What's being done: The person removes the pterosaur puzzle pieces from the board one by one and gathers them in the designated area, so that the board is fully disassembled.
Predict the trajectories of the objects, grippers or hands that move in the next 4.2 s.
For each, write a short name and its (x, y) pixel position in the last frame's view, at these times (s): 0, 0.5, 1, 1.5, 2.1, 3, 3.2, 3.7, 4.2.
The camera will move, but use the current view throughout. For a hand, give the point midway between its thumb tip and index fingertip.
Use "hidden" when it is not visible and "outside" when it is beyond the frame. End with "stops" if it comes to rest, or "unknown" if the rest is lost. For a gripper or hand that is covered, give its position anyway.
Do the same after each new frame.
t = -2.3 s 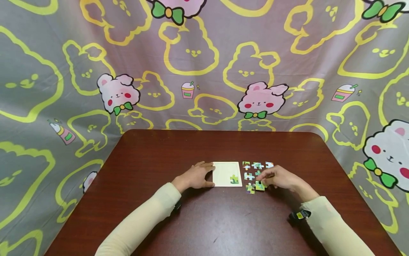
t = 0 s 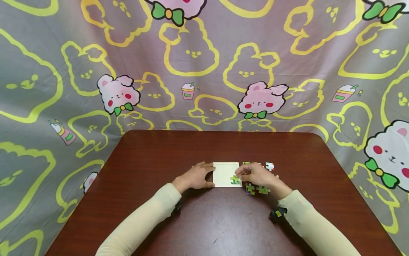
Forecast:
green leafy puzzle corner piece: (235, 180) (235, 180) (235, 180) (234, 179) (235, 178) (258, 181) (263, 182) (273, 186) hidden
right hand: (238, 177) (236, 177) (236, 176) (235, 177) (236, 176) (258, 176) (263, 178) (273, 182) unknown

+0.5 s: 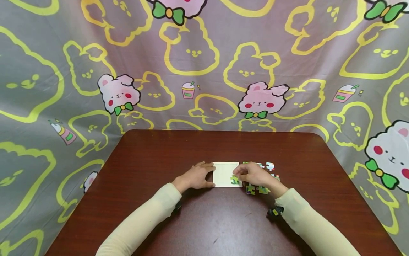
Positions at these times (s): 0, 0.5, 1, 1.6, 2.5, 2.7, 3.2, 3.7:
green leafy puzzle corner piece: (235, 180) (235, 179) (235, 179) (235, 178) (258, 181) (263, 182) (274, 186) hidden
right hand: (236, 177) (236, 176) (236, 177) (236, 175) (259, 176) (263, 178) (273, 182) unknown

